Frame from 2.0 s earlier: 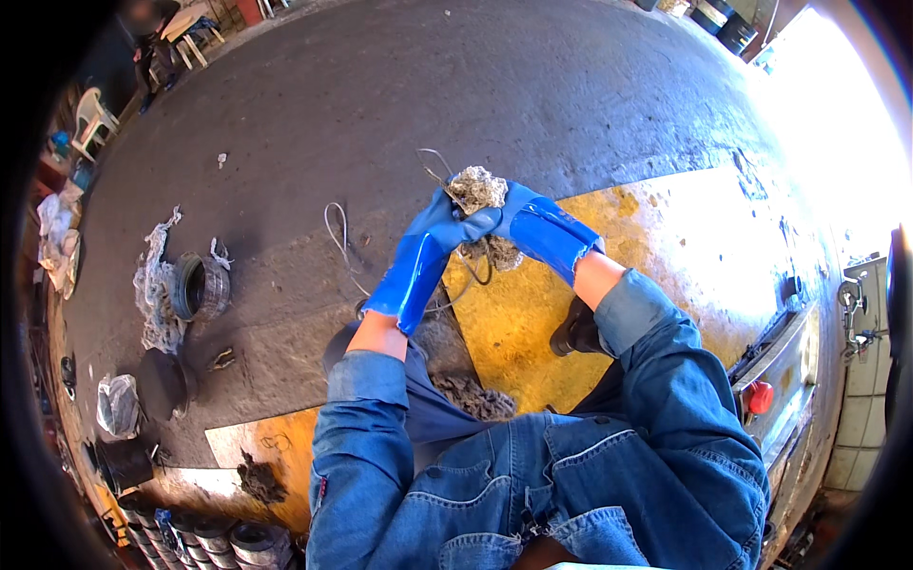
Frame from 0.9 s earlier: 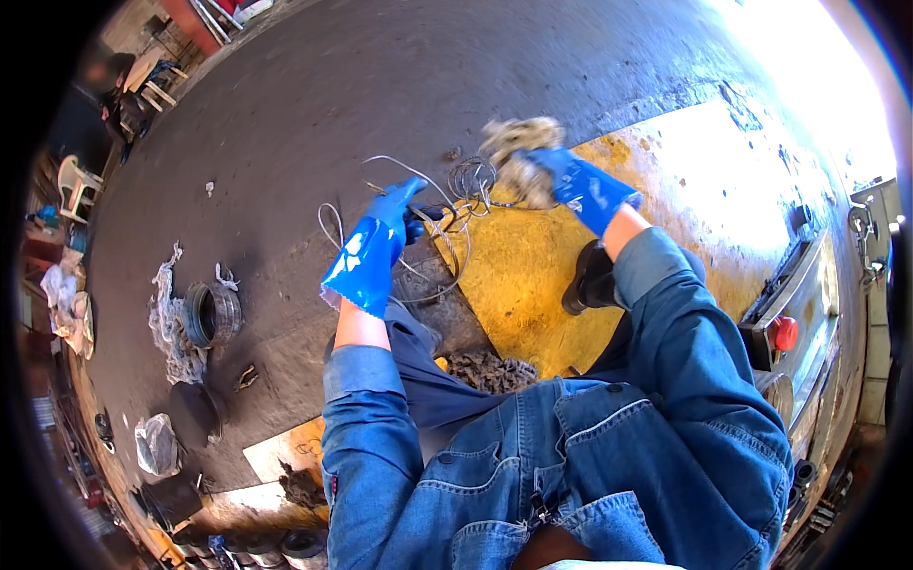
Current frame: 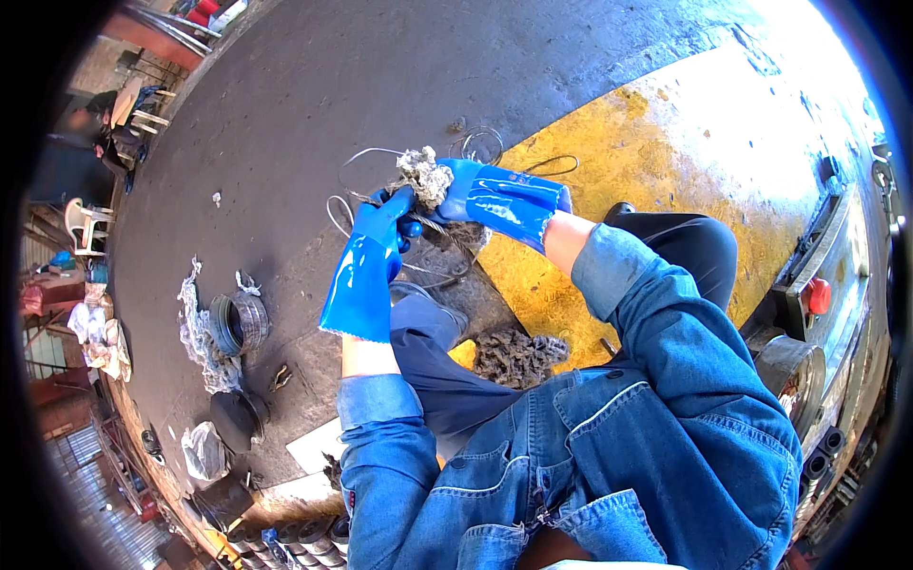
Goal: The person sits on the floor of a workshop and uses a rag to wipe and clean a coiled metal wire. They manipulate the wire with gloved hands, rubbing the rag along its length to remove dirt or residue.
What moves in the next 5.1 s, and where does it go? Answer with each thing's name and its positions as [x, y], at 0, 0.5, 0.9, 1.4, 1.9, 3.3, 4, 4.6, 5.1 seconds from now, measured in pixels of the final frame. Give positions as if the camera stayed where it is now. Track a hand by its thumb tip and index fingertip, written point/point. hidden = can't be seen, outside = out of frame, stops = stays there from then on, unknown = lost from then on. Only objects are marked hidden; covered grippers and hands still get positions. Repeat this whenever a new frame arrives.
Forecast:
dirty grey fibrous rag: [424, 177] [425, 190] [523, 173] [409, 201] [447, 197] [538, 144] [539, 120] [548, 116] [550, 111]
steel wire cable with looped ends: [435, 228] [432, 236] [430, 212] [413, 239] [387, 214] [421, 188] [415, 173] [421, 170] [428, 165]
left hand: [412, 188]/[410, 194] [412, 197]/[408, 208] [358, 185]/[384, 197] [369, 201]/[391, 210] [338, 222]/[362, 229] [342, 209]/[340, 207] [346, 215]/[345, 204] [360, 198]/[360, 190] [364, 197]/[365, 188]
right hand: [418, 205]/[406, 180] [423, 224]/[416, 198] [505, 183]/[507, 173] [406, 229]/[398, 215] [462, 194]/[459, 190] [535, 148]/[531, 132] [554, 96]/[530, 91] [561, 100]/[541, 88] [566, 90]/[546, 81]

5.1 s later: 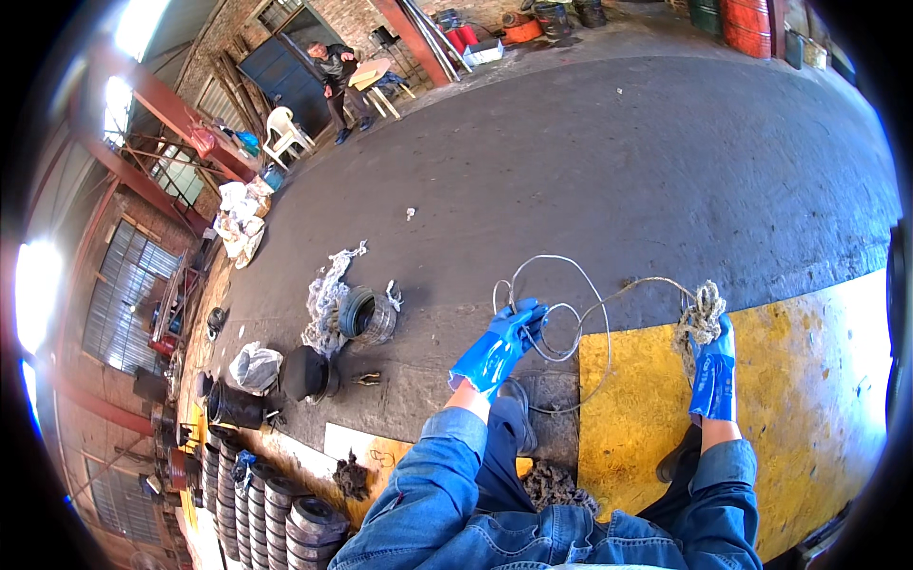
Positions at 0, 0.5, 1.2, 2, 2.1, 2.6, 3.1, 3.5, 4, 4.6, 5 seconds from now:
dirty grey fibrous rag: [700, 315] [699, 316] [710, 312] [728, 287] [727, 291] [719, 315] [670, 323] [678, 338] [661, 336] [626, 352] [621, 363]
steel wire cable with looped ends: [588, 313] [588, 310] [590, 321] [613, 320] [615, 309] [583, 317] [535, 290] [583, 297] [610, 306] [575, 302] [582, 316]
left hand: [529, 308]/[533, 301] [529, 307]/[533, 301] [532, 304]/[544, 305] [554, 325]/[560, 332] [545, 319]/[553, 322] [467, 282]/[474, 278] [470, 297]/[474, 295] [508, 323]/[513, 326] [545, 290]/[549, 289] [605, 336]/[629, 303] [607, 345]/[622, 325]
right hand: [722, 301]/[710, 285] [717, 304]/[705, 289] [722, 302]/[713, 287] [724, 303]/[724, 287] [724, 303]/[723, 288] [719, 296]/[719, 283] [690, 301]/[683, 293] [674, 337]/[673, 324] [648, 339]/[655, 324] [637, 331]/[628, 326] [617, 376]/[625, 369]

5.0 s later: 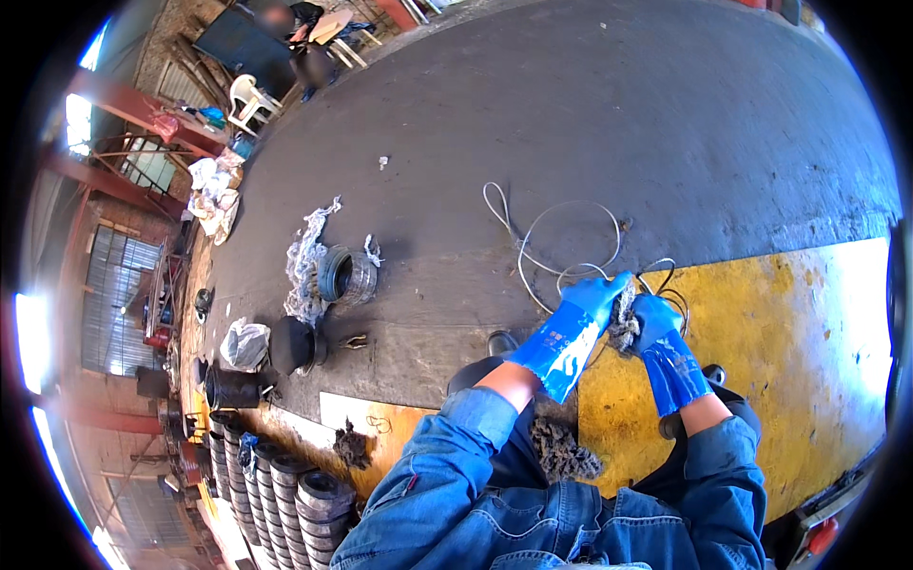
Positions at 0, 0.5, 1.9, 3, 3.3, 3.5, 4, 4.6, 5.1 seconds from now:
dirty grey fibrous rag: [623, 316] [639, 299] [613, 335] [656, 280] [707, 291] [755, 269] [710, 271] [607, 264] [606, 263]
steel wire cable with looped ends: [578, 264] [592, 265] [597, 261] [609, 288] [610, 256] [614, 247] [596, 256] [576, 252] [558, 251]
left hand: [607, 296]/[623, 273] [593, 282]/[599, 266] [587, 277]/[587, 272] [589, 308]/[590, 302] [545, 264]/[541, 262] [521, 270]/[515, 266] [559, 290]/[551, 285] [567, 299]/[558, 299] [582, 315]/[570, 316]
right hand: [620, 331]/[628, 323] [630, 302]/[632, 274] [599, 336]/[588, 320] [654, 281]/[666, 270] [697, 263]/[700, 257] [733, 237]/[731, 237] [701, 269]/[710, 257] [590, 277]/[587, 265] [581, 286]/[581, 270]

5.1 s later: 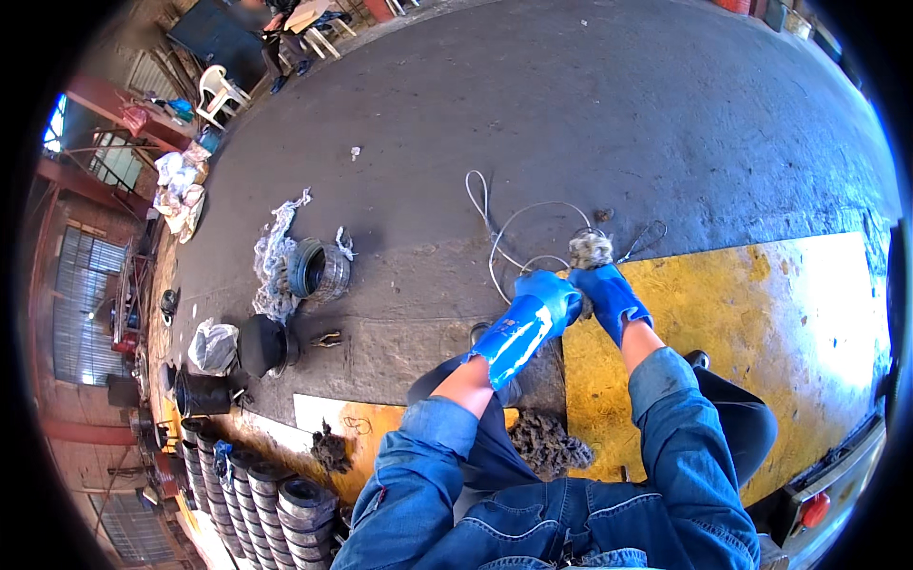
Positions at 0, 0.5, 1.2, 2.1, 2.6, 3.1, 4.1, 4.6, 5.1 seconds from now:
dirty grey fibrous rag: [589, 254] [625, 280] [574, 305] [689, 264] [587, 243] [626, 269] [602, 264] [616, 245] [613, 256]
steel wire cable with looped ends: [542, 242] [561, 260] [546, 252] [585, 267] [564, 268] [563, 258] [571, 280] [545, 246] [544, 238]
left hand: [572, 305]/[559, 307] [556, 306]/[542, 308] [548, 303]/[543, 302] [552, 292]/[537, 296] [557, 297]/[542, 299] [573, 295]/[558, 300] [588, 253]/[591, 227] [602, 273]/[597, 243] [594, 274]/[598, 252]
right hand: [566, 276]/[563, 261] [624, 294]/[615, 292] [584, 274]/[584, 266] [672, 259]/[670, 250] [596, 260]/[595, 243] [624, 255]/[621, 247] [592, 264]/[592, 250] [594, 232]/[584, 235] [613, 250]/[619, 243]

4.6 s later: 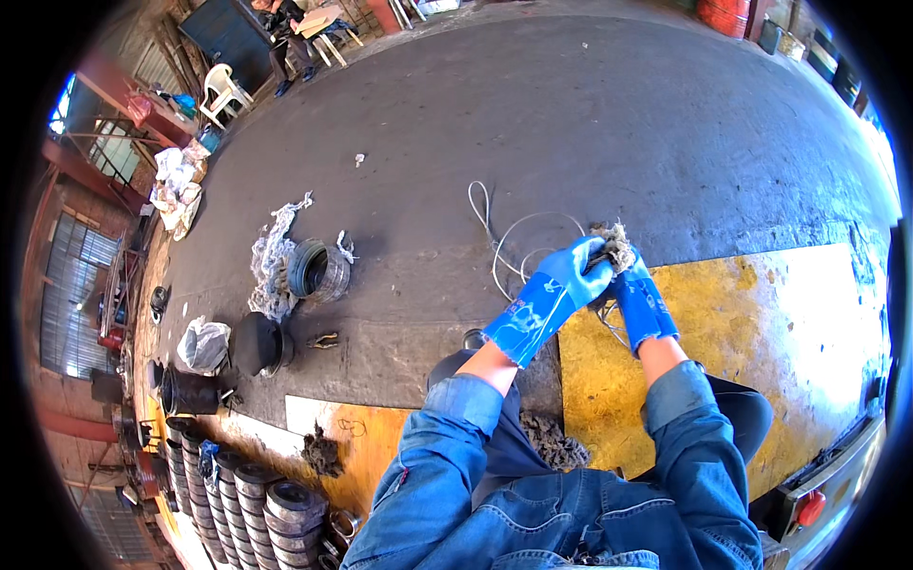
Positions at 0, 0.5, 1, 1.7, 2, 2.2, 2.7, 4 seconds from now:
dirty grey fibrous rag: [613, 248] [609, 259] [654, 241] [564, 241] [580, 258] [584, 255] [598, 252] [652, 276]
steel wire cable with looped ends: [549, 245] [548, 239] [581, 275] [564, 299] [559, 295] [568, 293] [580, 271] [598, 255]
left hand: [603, 269]/[598, 243] [597, 268]/[601, 249] [568, 244]/[571, 245] [551, 248]/[551, 247] [563, 261]/[565, 258] [577, 260]/[572, 264] [600, 272]/[594, 274] [572, 261]/[568, 255]
right hand: [594, 236]/[584, 238] [610, 254]/[615, 248] [656, 242]/[657, 230] [563, 259]/[558, 228] [567, 270]/[558, 244] [567, 262]/[563, 238] [601, 234]/[589, 229] [671, 267]/[665, 259]

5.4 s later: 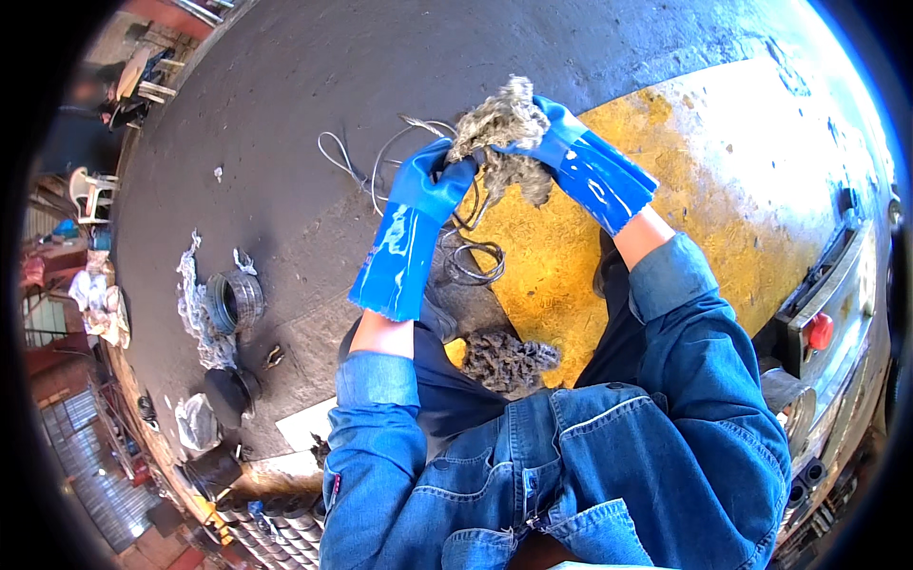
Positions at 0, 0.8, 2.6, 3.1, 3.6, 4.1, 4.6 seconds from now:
dirty grey fibrous rag: [505, 135] [564, 95] [550, 137] [514, 127] [484, 168] [547, 111] [448, 212]
steel wire cable with looped ends: [456, 207] [461, 178] [437, 145] [415, 149] [440, 159] [444, 169] [431, 157]
left hand: [476, 163]/[469, 152] [445, 162]/[450, 174] [283, 178]/[284, 231] [370, 176]/[376, 184] [437, 166]/[425, 121] [420, 191]/[413, 166] [446, 204]/[445, 202]
right hand: [496, 138]/[499, 114] [540, 88]/[548, 80] [559, 140]/[560, 131] [508, 128]/[516, 108] [487, 180]/[488, 162] [534, 115]/[531, 104] [468, 219]/[460, 202]

